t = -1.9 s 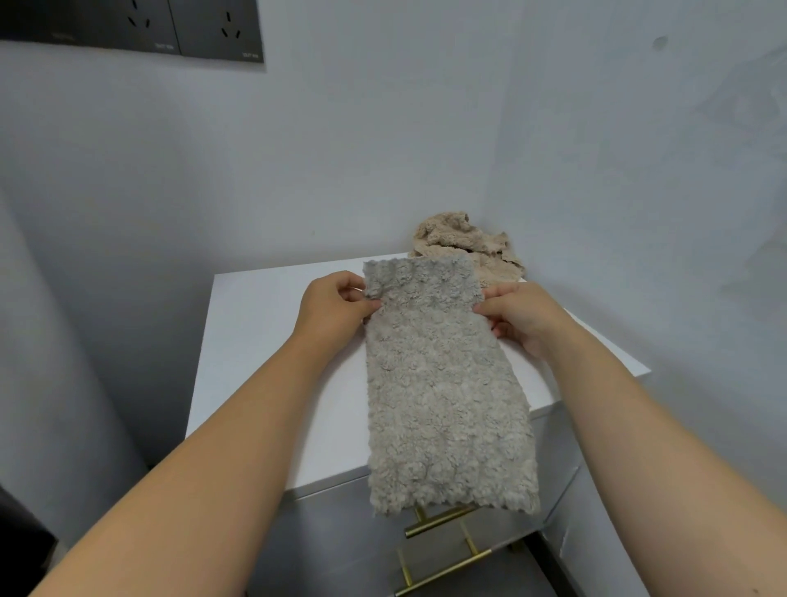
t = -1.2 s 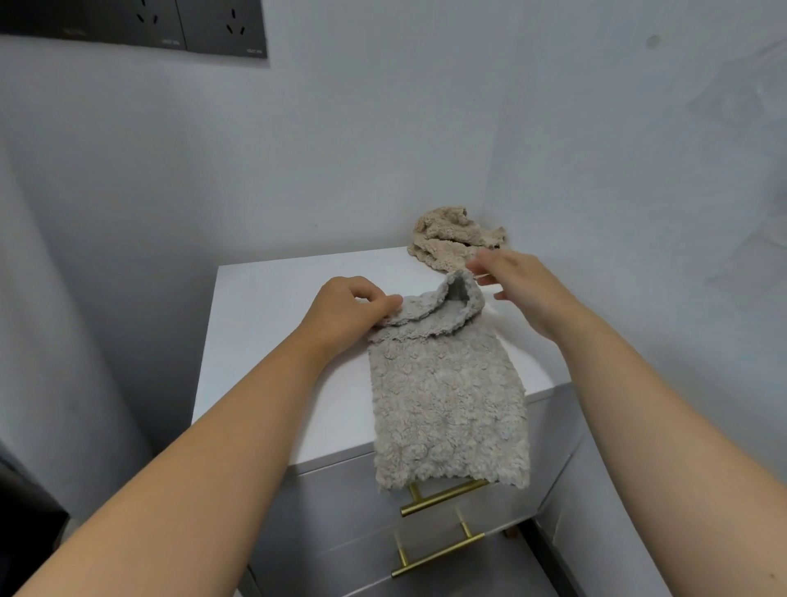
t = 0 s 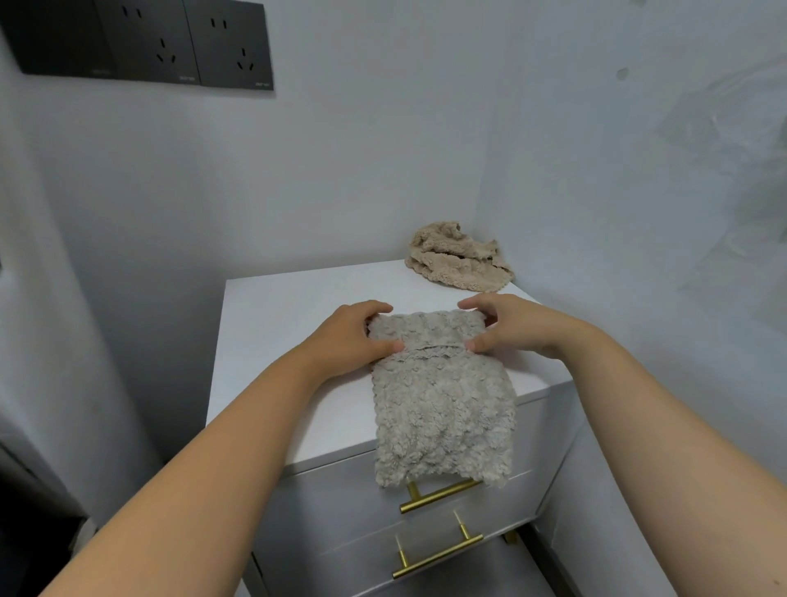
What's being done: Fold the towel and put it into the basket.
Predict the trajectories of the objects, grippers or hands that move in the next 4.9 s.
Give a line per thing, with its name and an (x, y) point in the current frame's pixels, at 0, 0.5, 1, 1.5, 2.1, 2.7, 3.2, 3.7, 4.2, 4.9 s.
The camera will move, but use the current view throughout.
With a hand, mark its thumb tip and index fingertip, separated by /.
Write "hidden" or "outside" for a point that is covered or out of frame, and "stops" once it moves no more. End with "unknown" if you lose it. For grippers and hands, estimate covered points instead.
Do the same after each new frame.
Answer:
gray textured towel: (440, 391) (431, 351) (436, 353) (440, 366) (440, 368) (430, 321) (446, 339) (446, 350) (446, 352) (463, 333)
left hand: (404, 342)/(396, 307) (377, 306)/(381, 297) (381, 335)/(386, 322) (407, 334)/(387, 351) (405, 363)/(401, 338) (388, 328)/(388, 297) (416, 299)/(417, 318) (430, 340)/(425, 312) (438, 347)/(410, 303) (456, 338)/(434, 321)
right hand: (459, 347)/(455, 306) (459, 309)/(460, 289) (466, 340)/(467, 312) (442, 330)/(472, 343) (460, 363)/(462, 344) (463, 318)/(471, 293) (458, 298)/(483, 318) (463, 319)/(452, 331) (465, 330)/(466, 309) (483, 321)/(504, 315)

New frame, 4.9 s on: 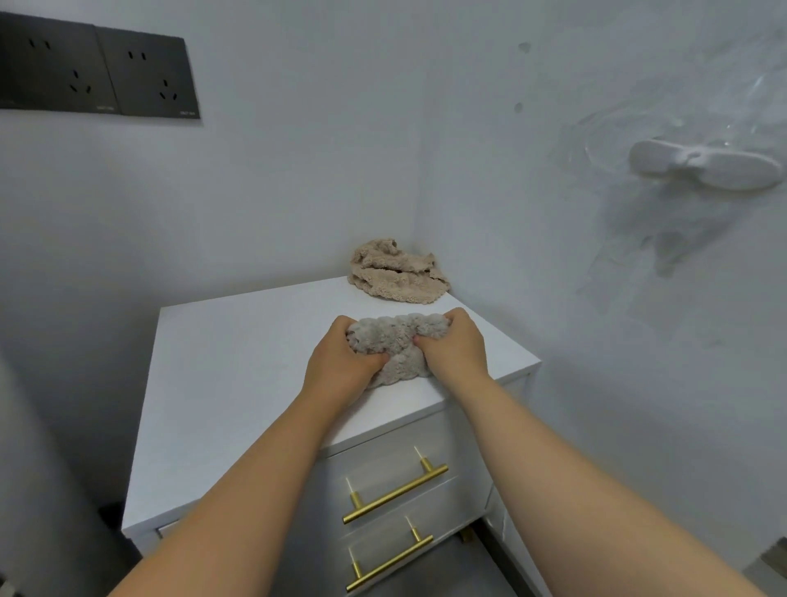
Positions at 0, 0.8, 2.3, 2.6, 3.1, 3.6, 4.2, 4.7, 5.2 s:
gray textured towel: (397, 345) (635, 500) outside outside outside outside outside outside outside
left hand: (389, 350)/(368, 335) (581, 462)/(570, 451) outside outside outside outside outside (584, 580)/(588, 569) (457, 388)/(467, 367)
right hand: (416, 332)/(435, 324) (628, 436)/(612, 411) outside outside outside outside outside outside (536, 429)/(541, 382)

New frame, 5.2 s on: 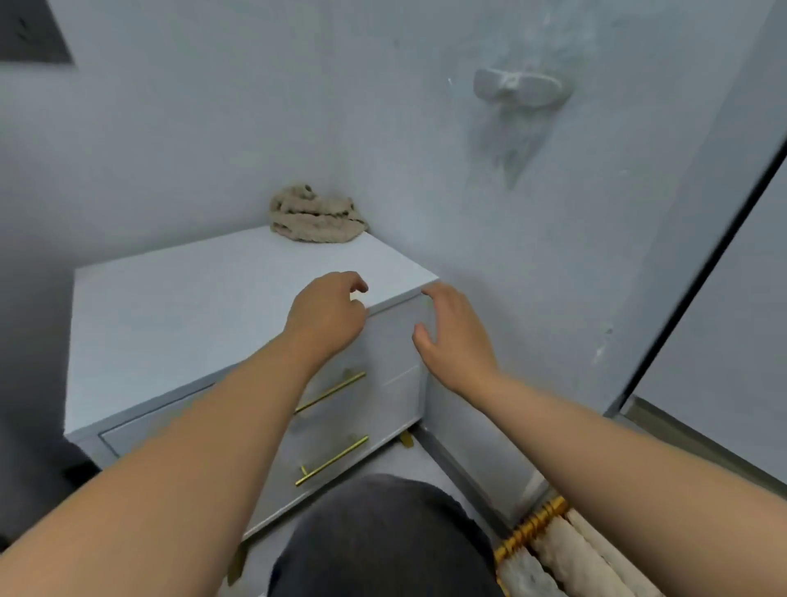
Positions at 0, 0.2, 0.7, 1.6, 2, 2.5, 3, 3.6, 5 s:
beige textured towel: (316, 217) (316, 217) (316, 217) (281, 275) (290, 274) (298, 280) (299, 277) (299, 227) (296, 289)
left hand: (351, 296)/(362, 280) (288, 299)/(284, 281) (255, 274)/(243, 250) (225, 270)/(228, 253) (281, 306)/(263, 271) (179, 287)/(194, 282) (306, 335)/(299, 304) (180, 185)/(221, 184) (251, 289)/(241, 252)
right hand: (418, 320)/(423, 285) (352, 281)/(358, 252) (310, 251)/(339, 228) (314, 254)/(305, 225) (322, 279)/(321, 270) (375, 239)/(370, 249) (371, 224)/(351, 210) (378, 117)/(382, 161) (308, 276)/(313, 264)

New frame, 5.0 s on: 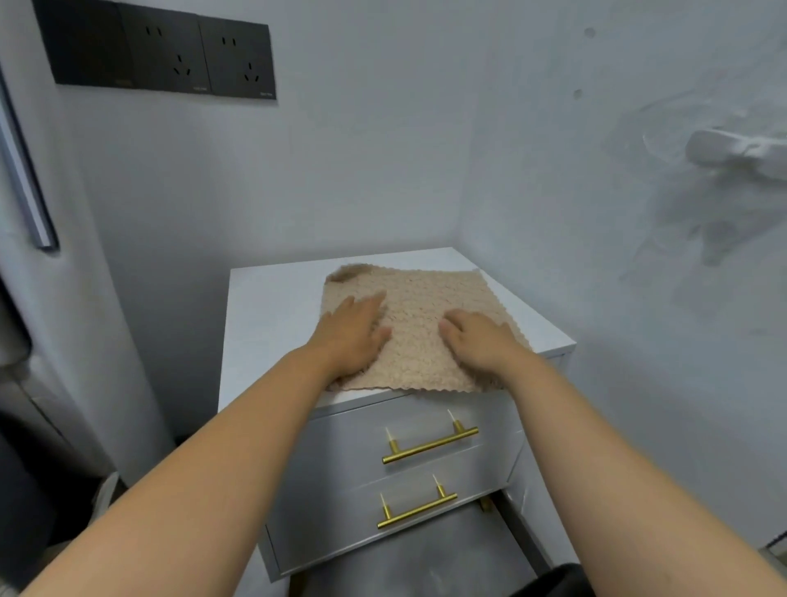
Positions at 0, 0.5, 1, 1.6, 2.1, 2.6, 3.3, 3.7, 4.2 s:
beige textured towel: (418, 326) (417, 330) (411, 321) (410, 317) (404, 337) (411, 345) (416, 358) (409, 341) (408, 342)
left hand: (386, 323)/(382, 285) (392, 332)/(390, 322) (409, 385)/(411, 328) (350, 327)/(342, 325) (334, 319)/(334, 325) (319, 351)/(330, 327) (325, 358)/(343, 350) (322, 307)/(331, 301) (323, 291)/(326, 294)
right hand: (442, 321)/(444, 307) (428, 346)/(440, 314) (474, 358)/(437, 333) (521, 329)/(513, 327) (520, 348)/(519, 340) (501, 341)/(505, 346) (500, 340)/(514, 349) (503, 316)/(502, 319) (502, 304)/(498, 312)

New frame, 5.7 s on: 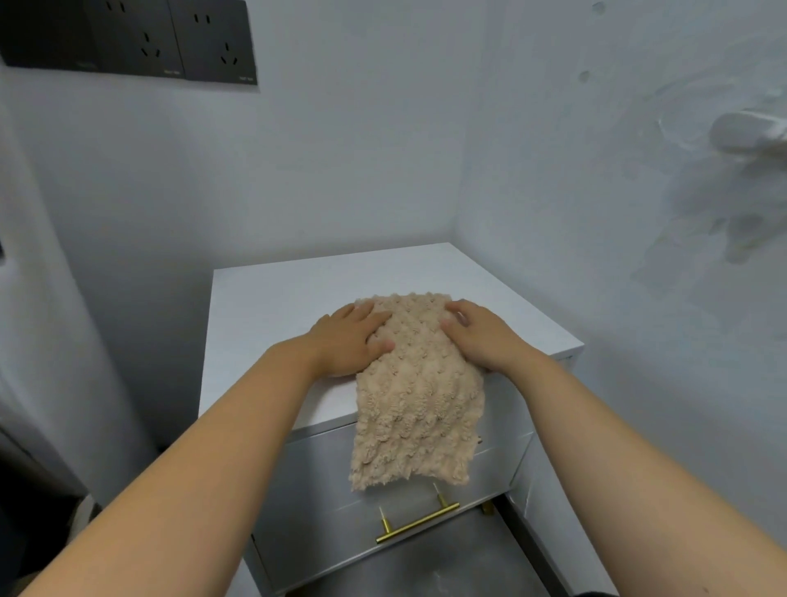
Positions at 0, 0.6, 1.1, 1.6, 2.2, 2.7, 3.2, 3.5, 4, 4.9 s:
beige textured towel: (416, 384) (426, 371) (420, 373) (413, 364) (415, 383) (414, 383) (408, 336) (410, 335) (412, 344) (413, 349)
left hand: (391, 340)/(387, 307) (390, 310)/(358, 274) (365, 302)/(354, 306) (360, 299)/(363, 289) (366, 297)/(360, 325) (379, 337)/(365, 329) (360, 290)/(360, 285) (368, 305)/(363, 290) (348, 314)/(366, 315) (389, 330)/(378, 303)
right hand: (438, 316)/(440, 301) (441, 289)/(437, 283) (435, 298)/(443, 298) (444, 304)/(433, 285) (445, 308)/(442, 324) (438, 341)/(457, 326) (432, 293)/(443, 283) (440, 304)/(448, 288) (443, 328)/(445, 314) (433, 331)/(429, 307)

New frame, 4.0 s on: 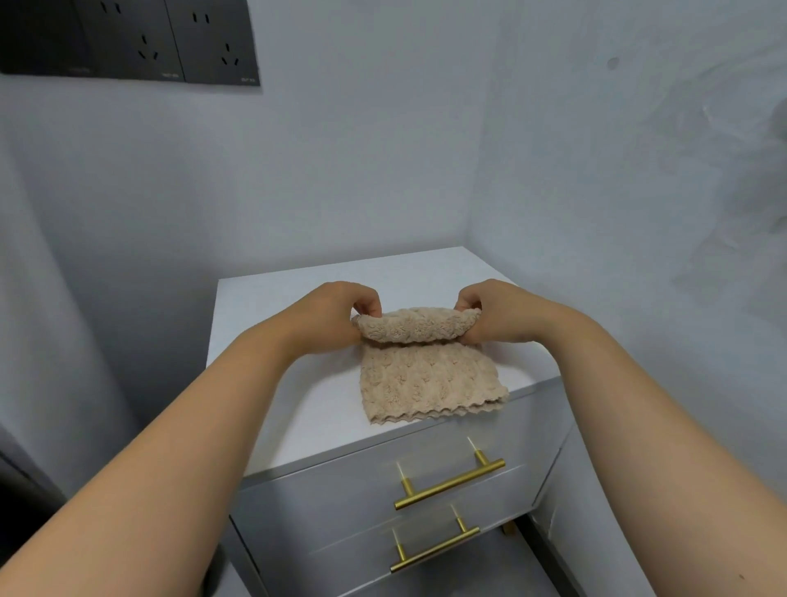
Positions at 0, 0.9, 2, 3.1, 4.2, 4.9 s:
beige textured towel: (427, 358) (428, 364) (427, 342) (569, 370) outside outside
left hand: (357, 326)/(376, 327) (401, 344)/(389, 314) (410, 322)/(389, 324) (558, 382)/(550, 370) outside outside
right hand: (460, 340)/(462, 325) (449, 345)/(445, 318) (438, 319)/(465, 329) (597, 363)/(598, 341) outside outside

